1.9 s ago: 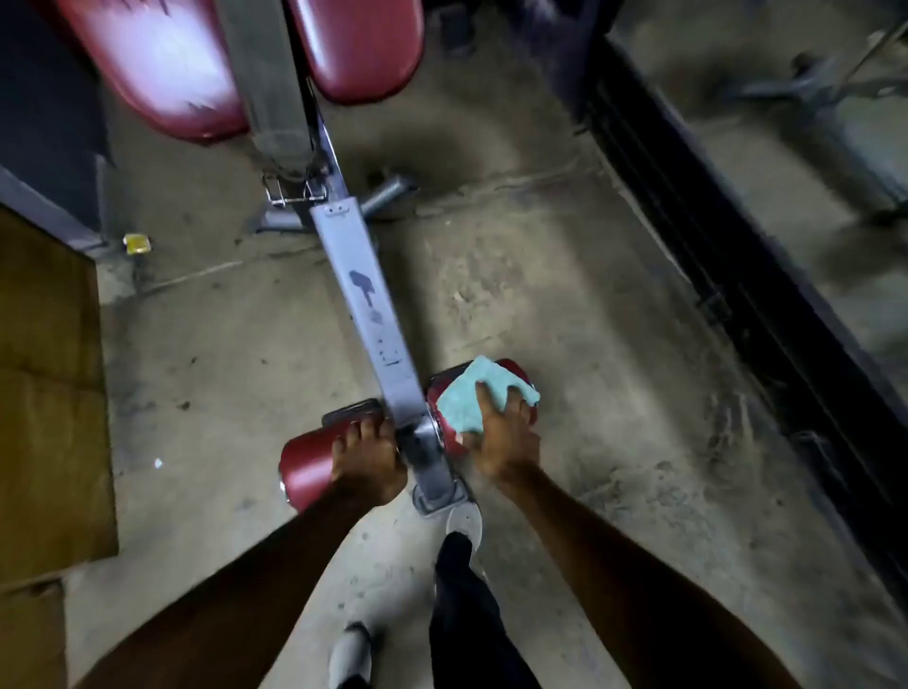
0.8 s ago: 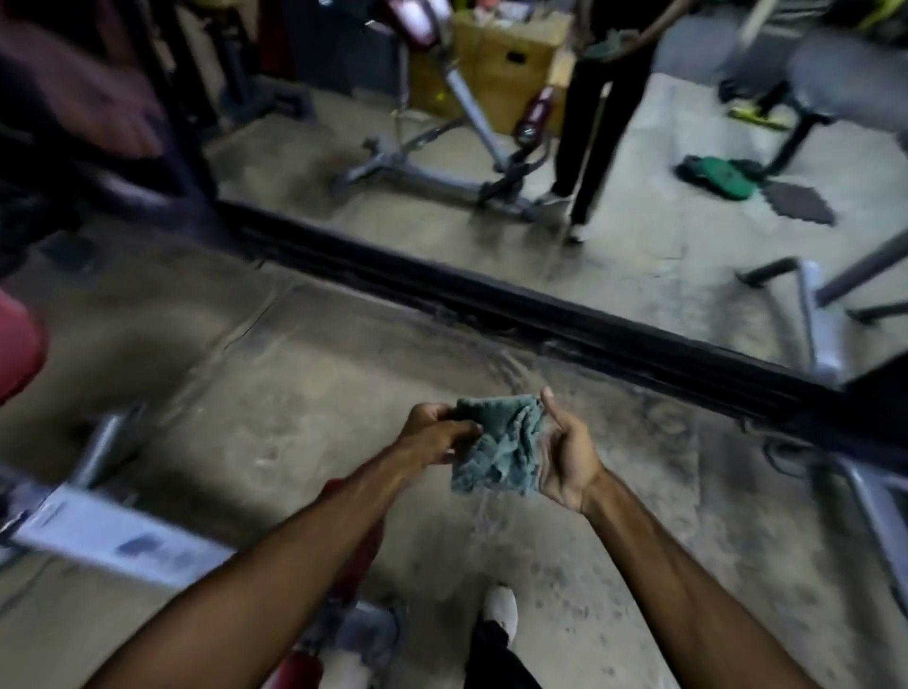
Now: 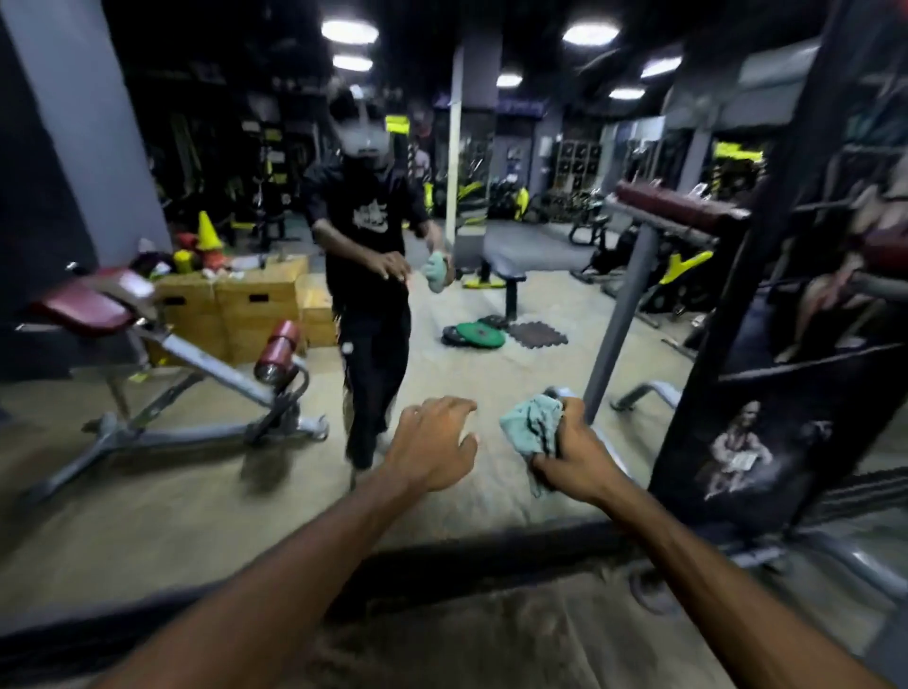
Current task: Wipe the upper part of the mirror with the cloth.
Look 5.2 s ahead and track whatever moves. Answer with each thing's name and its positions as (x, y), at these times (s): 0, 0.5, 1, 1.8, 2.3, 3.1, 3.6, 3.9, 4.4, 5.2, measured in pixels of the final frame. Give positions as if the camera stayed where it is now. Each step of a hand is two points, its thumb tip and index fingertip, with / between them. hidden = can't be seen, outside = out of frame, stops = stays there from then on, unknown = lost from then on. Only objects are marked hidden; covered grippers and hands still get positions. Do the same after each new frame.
mint green cleaning cloth: (533, 429) (700, 93) outside outside outside outside outside (784, 29) outside outside
left hand: (476, 432)/(474, 402) (633, 99)/(651, 51) (718, 12)/outside outside outside outside outside (749, 14)/outside outside outside
right hand: (528, 447)/(537, 414) (694, 112)/(710, 88) outside outside outside outside (791, 24)/(799, 3) (783, 52)/(788, 30) outside (713, 21)/outside

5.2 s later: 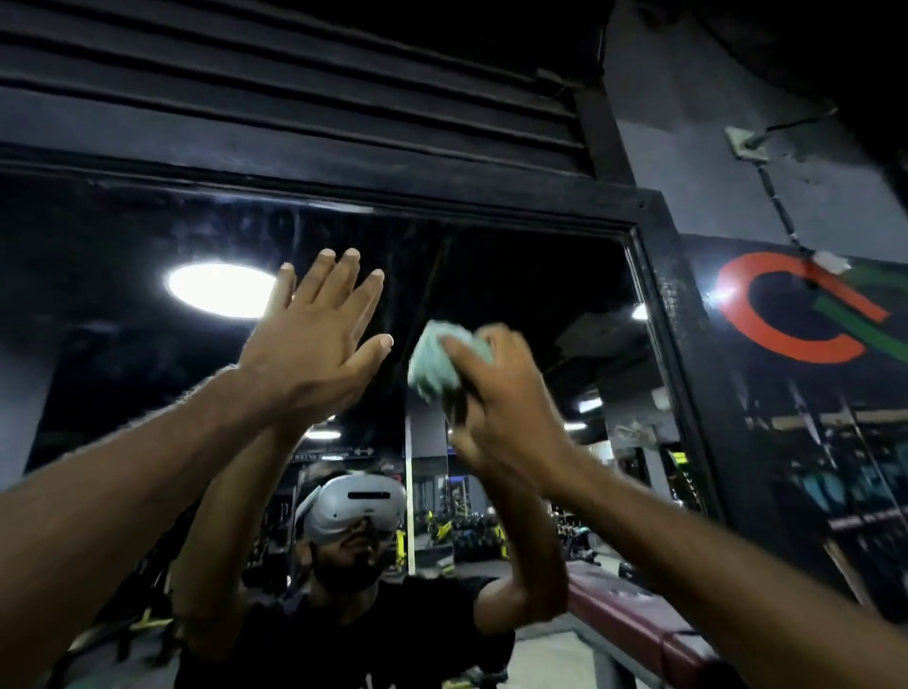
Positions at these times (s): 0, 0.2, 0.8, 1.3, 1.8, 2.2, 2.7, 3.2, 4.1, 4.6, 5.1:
mint green cleaning cloth: (441, 359) (526, 326) (514, 415) (394, 320) (435, 215) (405, 243) (303, 329) (376, 289) (376, 363) (430, 398) (226, 428)
left hand: (386, 333)/(374, 265) (374, 372)/(369, 304) (352, 429)/(342, 357) (296, 295)/(294, 227) (270, 252)/(264, 196) (247, 284)/(248, 220) (225, 312)/(232, 243) (226, 323)/(229, 258) (246, 369)/(271, 303) (176, 470)/(198, 390) (145, 429)/(162, 350)
right hand: (456, 403)/(442, 347) (533, 340)/(532, 314) (524, 441)/(540, 382) (410, 347)/(403, 296) (450, 223)/(447, 191) (419, 230)/(434, 229) (284, 355)/(310, 308) (396, 307)/(398, 268) (400, 390)/(398, 352) (438, 425)/(450, 399) (258, 470)/(228, 416)

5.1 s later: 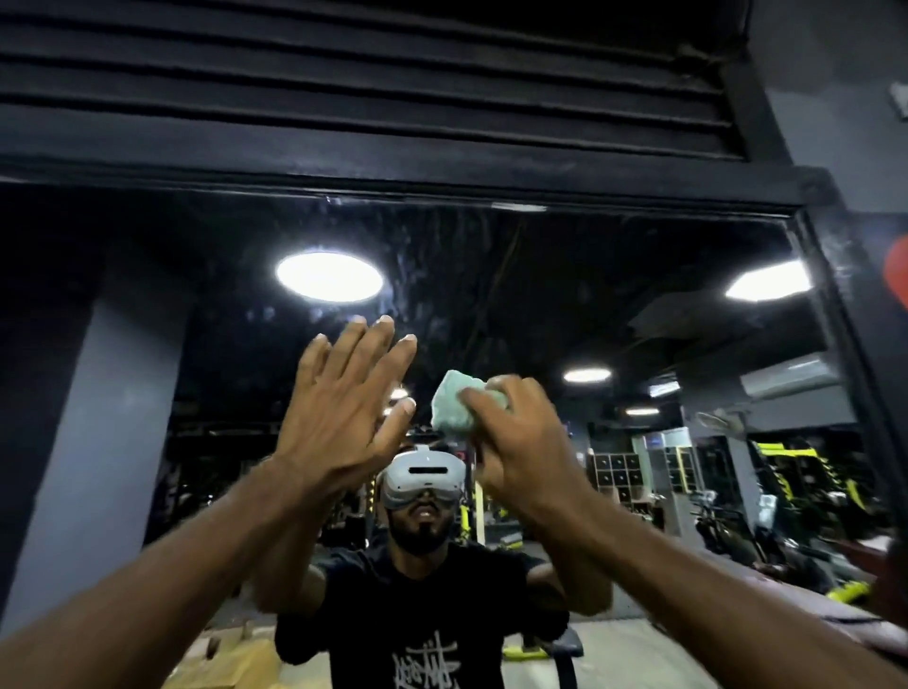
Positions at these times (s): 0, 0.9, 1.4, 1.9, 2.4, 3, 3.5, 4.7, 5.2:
mint green cleaning cloth: (460, 402) (483, 224) (397, 227) (404, 258) (362, 363) (416, 429) (488, 410) (265, 239) (287, 203)
left hand: (406, 401)/(403, 338) (325, 279)/(328, 224) (295, 260)/(299, 203) (288, 295)/(293, 235) (285, 347)/(287, 281) (293, 460)/(308, 386) (315, 472)/(319, 402) (170, 255)/(180, 200) (142, 264)/(146, 201)
right hand: (484, 437)/(465, 392) (491, 241)/(499, 205) (417, 247)/(410, 208) (421, 268)/(425, 237) (379, 395)/(375, 353) (438, 468)/(435, 429) (499, 432)/(512, 408) (284, 264)/(275, 225) (308, 218)/(295, 174)

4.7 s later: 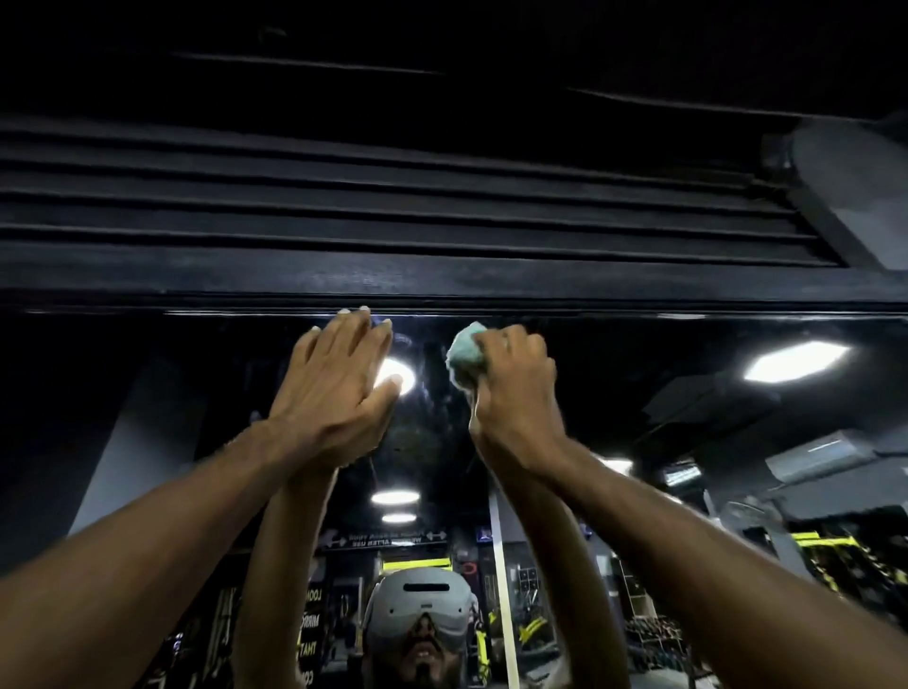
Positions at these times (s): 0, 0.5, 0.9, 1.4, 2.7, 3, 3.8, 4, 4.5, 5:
mint green cleaning cloth: (467, 354) (480, 319) (484, 340) (441, 498) (405, 449) (409, 371) (335, 340) (287, 368) (299, 437) (312, 476)
left hand: (393, 375)/(385, 321) (366, 384)/(357, 323) (352, 416)/(349, 350) (362, 497)/(358, 419) (287, 511)/(294, 420) (274, 412)/(284, 350) (227, 381)/(234, 313) (214, 387)/(222, 320) (165, 461)/(189, 381) (168, 533)/(192, 439)
right hand: (484, 377)/(478, 341) (504, 332)/(489, 293) (504, 359)/(494, 317) (452, 537)/(446, 486) (421, 481)/(415, 438) (419, 398)/(423, 361) (365, 350)/(355, 324) (307, 392)/(295, 358) (329, 461)/(333, 438) (330, 519)/(338, 479)

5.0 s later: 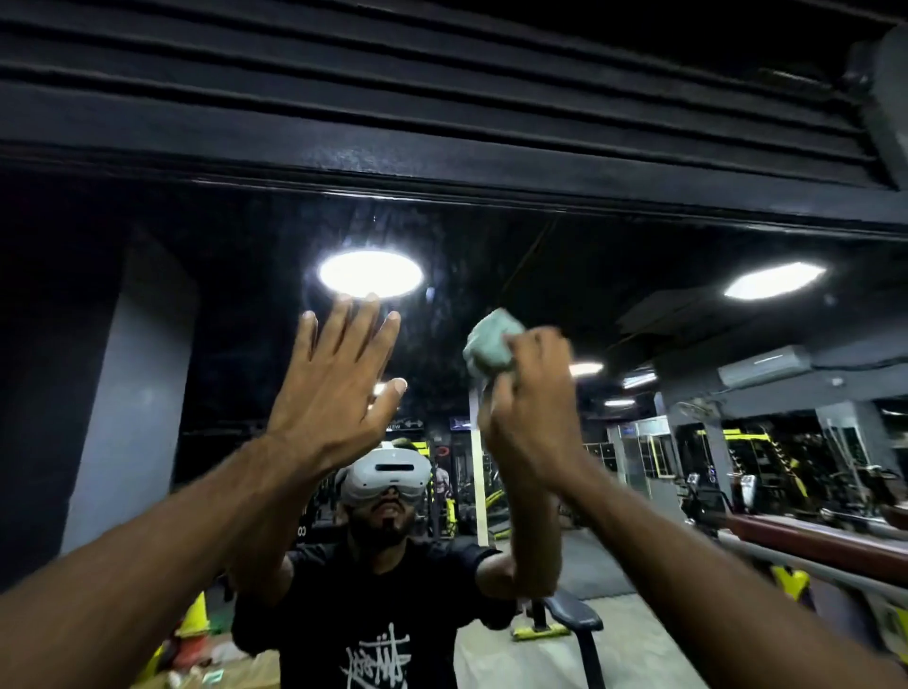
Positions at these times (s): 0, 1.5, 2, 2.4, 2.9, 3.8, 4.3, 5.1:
mint green cleaning cloth: (491, 342) (451, 246) (441, 209) (335, 230) (409, 245) (391, 380) (523, 378) (333, 281)
left hand: (398, 378)/(389, 308) (326, 280)/(332, 218) (286, 247)/(291, 192) (262, 241)/(262, 182) (240, 292)/(241, 229) (286, 403)/(289, 332) (321, 472)/(320, 393) (237, 302)/(238, 242)
right hand: (513, 374)/(510, 346) (474, 264)/(472, 241) (448, 222)/(455, 204) (349, 248)/(349, 232) (431, 263)/(424, 230) (402, 415)/(404, 386) (537, 405)/(539, 385) (355, 313)/(344, 281)

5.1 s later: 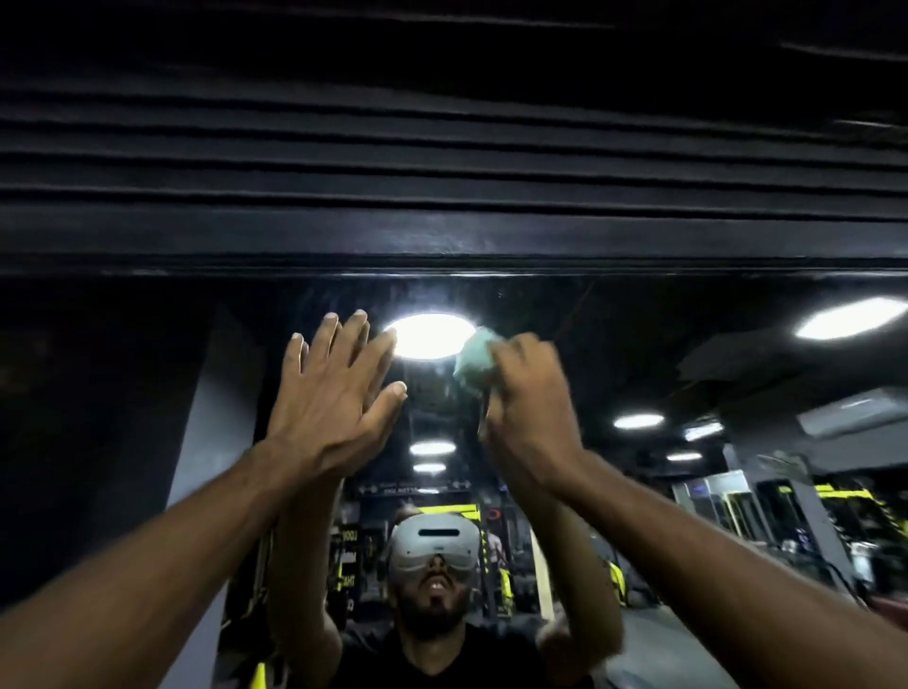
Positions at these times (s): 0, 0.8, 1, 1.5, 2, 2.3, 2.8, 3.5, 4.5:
mint green cleaning cloth: (478, 358) (425, 288) (362, 354) (457, 369) (422, 453) (481, 464) (345, 483) (318, 335) (294, 382)
left hand: (396, 383)/(389, 327) (320, 335)/(321, 280) (312, 350)/(313, 290) (297, 403)/(301, 338) (290, 472)/(290, 398) (295, 534)/(283, 447) (246, 469)/(254, 408) (237, 340)/(243, 288) (192, 357)/(196, 301)
right hand: (500, 388)/(488, 357) (441, 298)/(438, 278) (376, 378)/(371, 353) (483, 392)/(467, 334) (442, 490)/(439, 465) (486, 494)/(498, 470) (376, 523)/(361, 485) (341, 359)/(333, 341) (305, 393)/(323, 372)

